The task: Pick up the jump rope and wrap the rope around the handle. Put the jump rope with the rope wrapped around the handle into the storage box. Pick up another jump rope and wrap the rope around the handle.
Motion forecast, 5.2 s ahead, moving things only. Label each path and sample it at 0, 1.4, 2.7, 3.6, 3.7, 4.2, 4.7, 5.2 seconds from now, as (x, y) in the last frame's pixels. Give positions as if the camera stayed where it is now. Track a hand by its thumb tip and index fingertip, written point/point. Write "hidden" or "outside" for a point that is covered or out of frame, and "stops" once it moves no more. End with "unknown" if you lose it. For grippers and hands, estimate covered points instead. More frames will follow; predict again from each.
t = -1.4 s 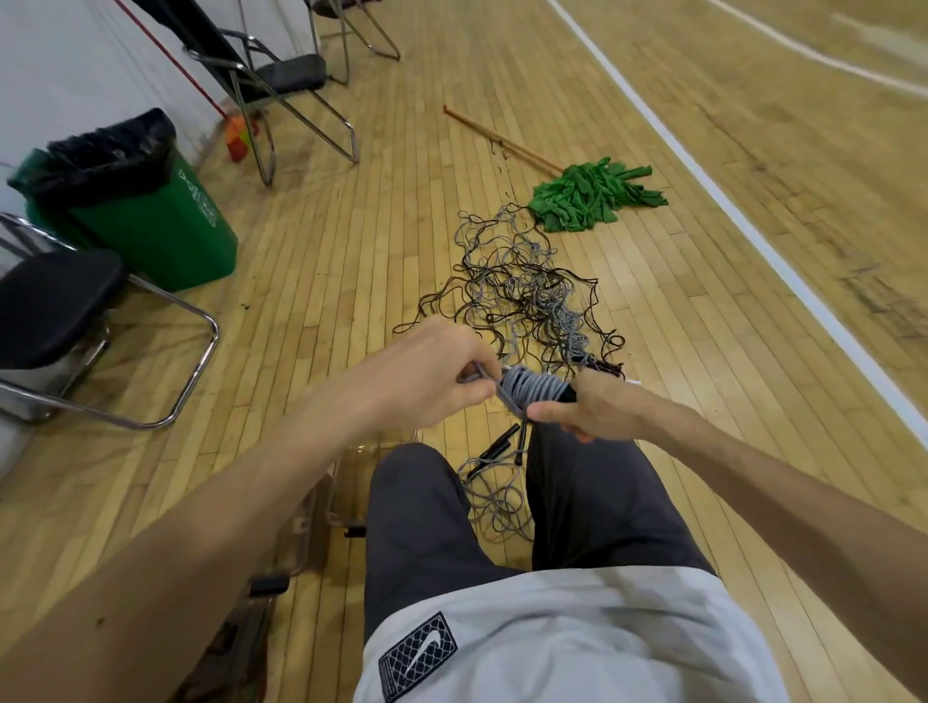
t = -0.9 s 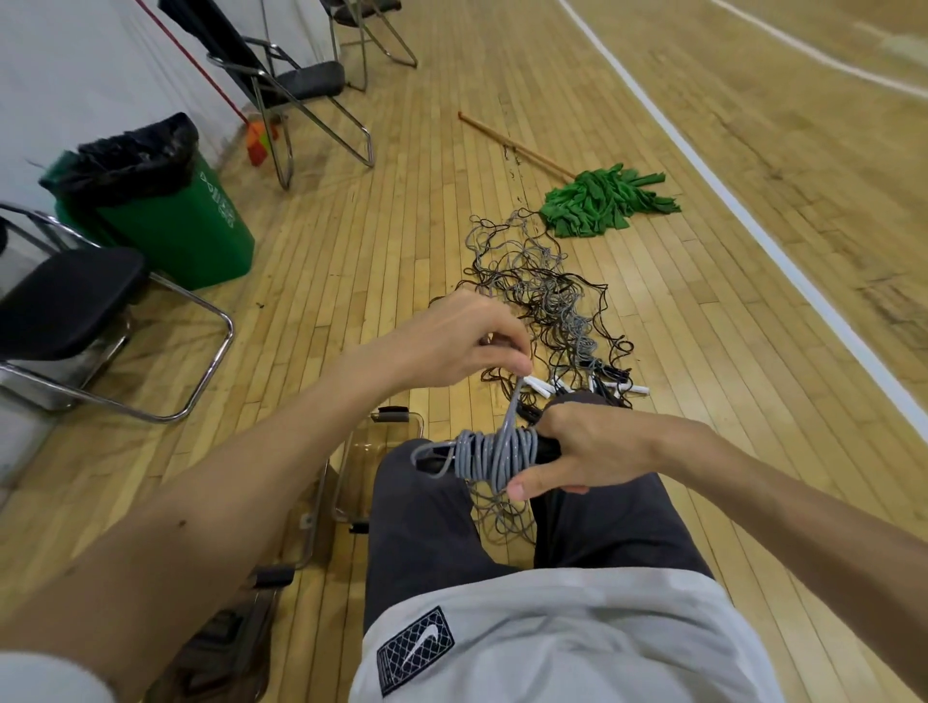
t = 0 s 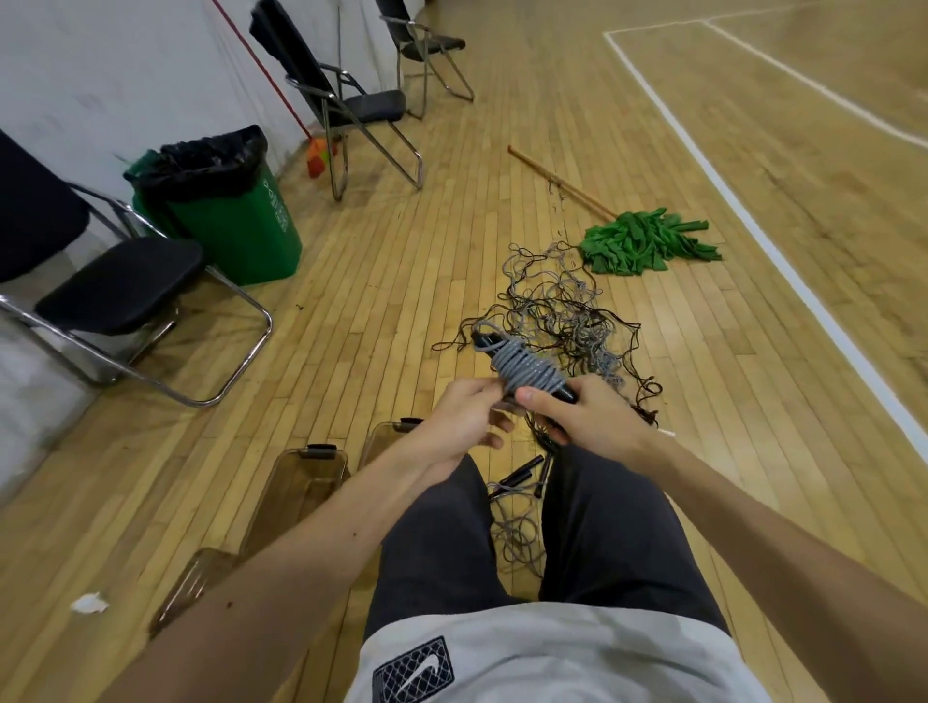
gray jump rope with black handles: (528, 371) (388, 507) (398, 511) (398, 511) (398, 511) hidden hidden hidden
gray jump rope with black handles: (518, 493) (518, 493) (513, 492) (502, 371) (508, 329) (631, 52) outside (571, 78)
left hand: (503, 382)/(526, 389) (385, 521)/(383, 520) (501, 489)/(499, 481) (500, 385)/(491, 382) (504, 344)/(491, 349) (512, 206)/(505, 199) (443, 356)/(431, 296) (502, 48)/(482, 25)
right hand: (518, 386)/(545, 423) (397, 511)/(405, 507) (516, 484)/(509, 471) (513, 374)/(518, 375) (520, 330)/(526, 334) (655, 62)/(689, 93) outside (576, 88)/(600, 116)

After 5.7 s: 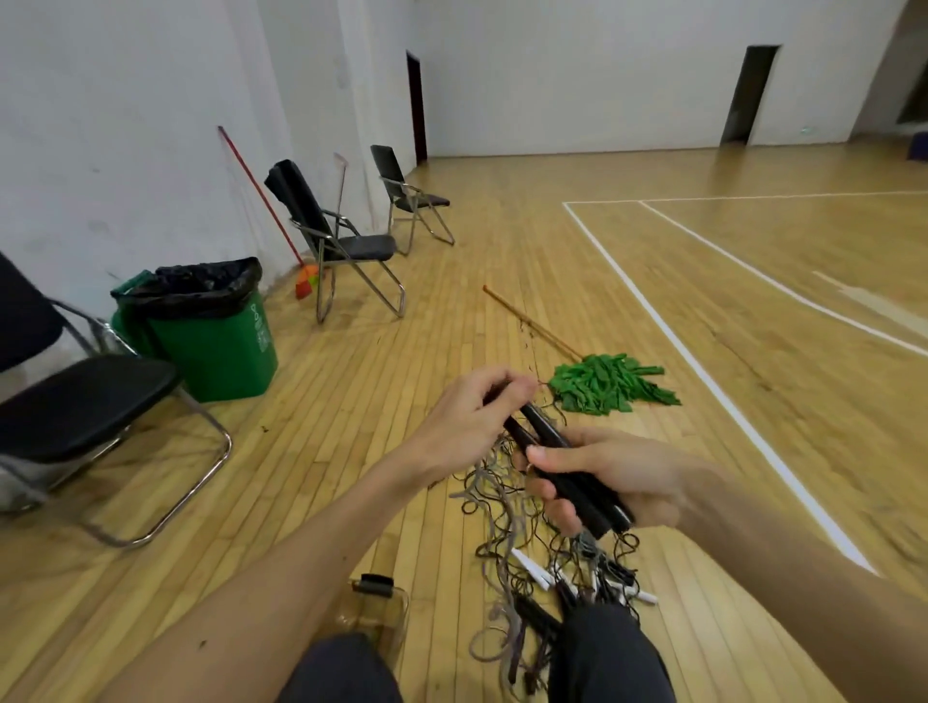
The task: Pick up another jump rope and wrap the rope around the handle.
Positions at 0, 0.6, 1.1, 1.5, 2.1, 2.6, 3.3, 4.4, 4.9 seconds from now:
gray jump rope with black handles: (554, 458) (510, 485) (500, 507) (523, 513) (535, 610) (535, 644) (542, 634) (555, 543) (521, 616)
left hand: (531, 378)/(537, 403) (508, 417)/(494, 447) (465, 450)/(498, 479) (505, 535)/(519, 508) (523, 616)/(508, 589) (553, 632)/(530, 603) (574, 562)/(545, 594) (546, 531)/(525, 534) (543, 488)/(522, 498)
right hand: (518, 461)/(520, 469) (490, 516)/(522, 536) (478, 537)/(510, 564) (506, 545)/(527, 564) (524, 646)/(563, 657) (528, 686)/(581, 685) (543, 637)/(594, 676) (565, 536)/(615, 589) (520, 605)/(587, 647)

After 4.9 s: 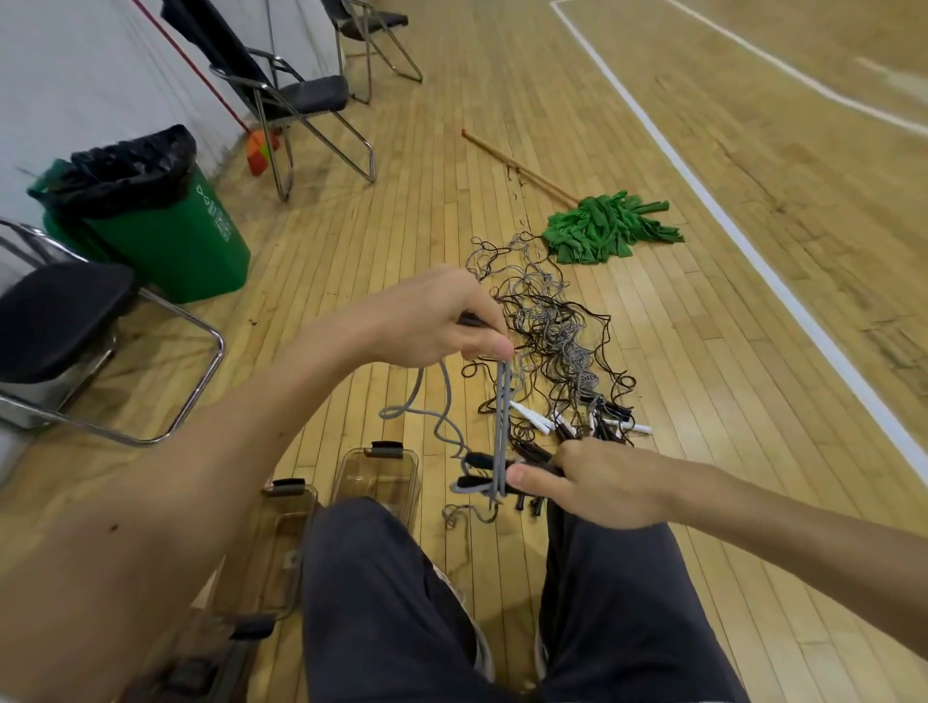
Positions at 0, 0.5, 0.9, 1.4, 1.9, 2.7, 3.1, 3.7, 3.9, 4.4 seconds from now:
gray jump rope with black handles: (505, 475) (524, 444) (575, 385) (566, 397) (545, 426) (489, 545) (484, 609) (498, 444) (511, 408) (547, 396)
left hand: (520, 344)/(499, 357) (513, 386)/(516, 395) (510, 410)/(516, 440) (485, 467)/(470, 493) (482, 448)/(464, 445) (482, 461)/(463, 448) (479, 490)/(469, 481) (503, 474)/(501, 491) (494, 448)/(485, 499) (500, 470)/(491, 506)
right hand: (503, 465)/(577, 494) (522, 421)/(559, 506) (593, 356)/(574, 439) (550, 438)/(571, 443) (542, 461)/(553, 473) (525, 582)/(545, 571) (515, 654)/(548, 645) (491, 500)/(505, 511) (506, 461)/(534, 459) (546, 432)/(565, 435)

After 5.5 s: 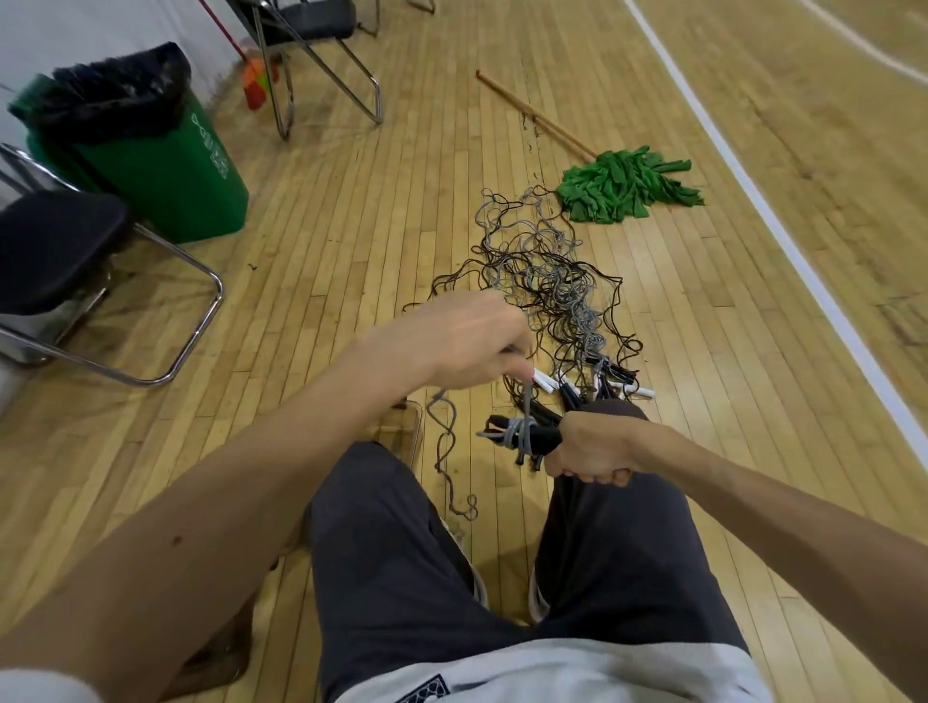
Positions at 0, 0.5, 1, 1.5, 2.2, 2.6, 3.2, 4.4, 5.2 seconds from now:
gray jump rope with black handles: (529, 436) (498, 485) (501, 477) (537, 378) (601, 344) (588, 364) (509, 443) (494, 378) (535, 367)
left hand: (543, 365)/(502, 363) (527, 370)/(504, 381) (517, 414)/(508, 416) (525, 402)/(504, 439) (522, 434)/(497, 459) (525, 411)/(498, 422) (537, 392)/(500, 367) (483, 405)/(465, 420) (501, 429)/(497, 436)
right hand: (570, 468)/(569, 469) (525, 512)/(559, 507) (482, 510)/(542, 511) (534, 441)/(557, 428) (588, 389)/(603, 391) (587, 405)/(600, 405) (530, 482)/(548, 488) (489, 441)/(514, 451) (533, 414)/(539, 406)

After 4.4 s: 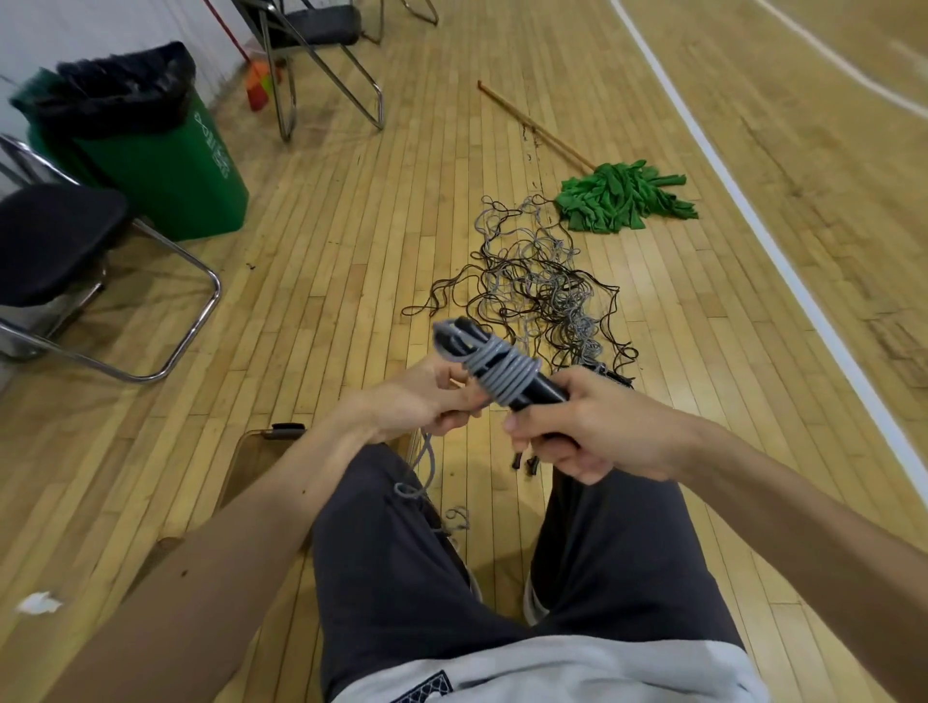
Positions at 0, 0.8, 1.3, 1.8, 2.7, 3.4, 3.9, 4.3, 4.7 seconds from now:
gray jump rope with black handles: (506, 373) (543, 365) (546, 368) (507, 419) (489, 479) (513, 392) (556, 363) (576, 362) (572, 379)
left hand: (492, 400)/(474, 414) (510, 424)/(506, 431) (520, 407)/(500, 408) (525, 382)/(502, 361) (532, 403)/(518, 409) (498, 407)/(506, 424) (526, 407)/(515, 457) (536, 442)/(516, 477) (535, 424)/(497, 444)
right hand: (502, 433)/(526, 443) (540, 411)/(546, 403) (547, 399)/(554, 406) (519, 452)/(538, 453) (510, 513)/(547, 511) (539, 452)/(525, 444) (555, 403)/(565, 411) (576, 394)/(583, 401) (581, 408)/(588, 413)

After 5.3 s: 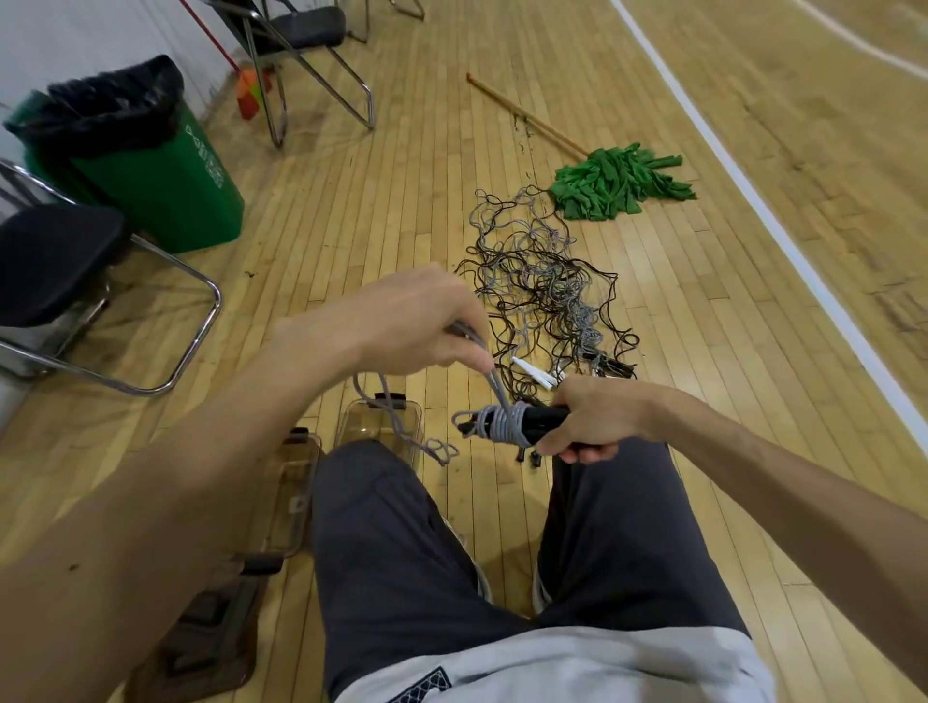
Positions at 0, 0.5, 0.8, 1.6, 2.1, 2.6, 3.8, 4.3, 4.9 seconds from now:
gray jump rope with black handles: (512, 423) (465, 510) (469, 469) (543, 335) (557, 335) (541, 373) (466, 482) (517, 352) (530, 378)
left hand: (503, 360)/(482, 362) (507, 353)/(504, 356) (503, 375)/(498, 379) (514, 395)/(493, 447) (510, 411)/(484, 434) (522, 378)/(499, 382) (484, 411)/(478, 430) (508, 402)/(486, 437) (519, 423)/(515, 447)
right hand: (540, 451)/(552, 451) (514, 532)/(551, 527) (515, 506)/(537, 503) (547, 372)/(566, 383) (557, 366)/(573, 380) (549, 400)/(569, 409) (491, 531)/(530, 534) (523, 418)/(522, 416) (534, 419)/(550, 420)

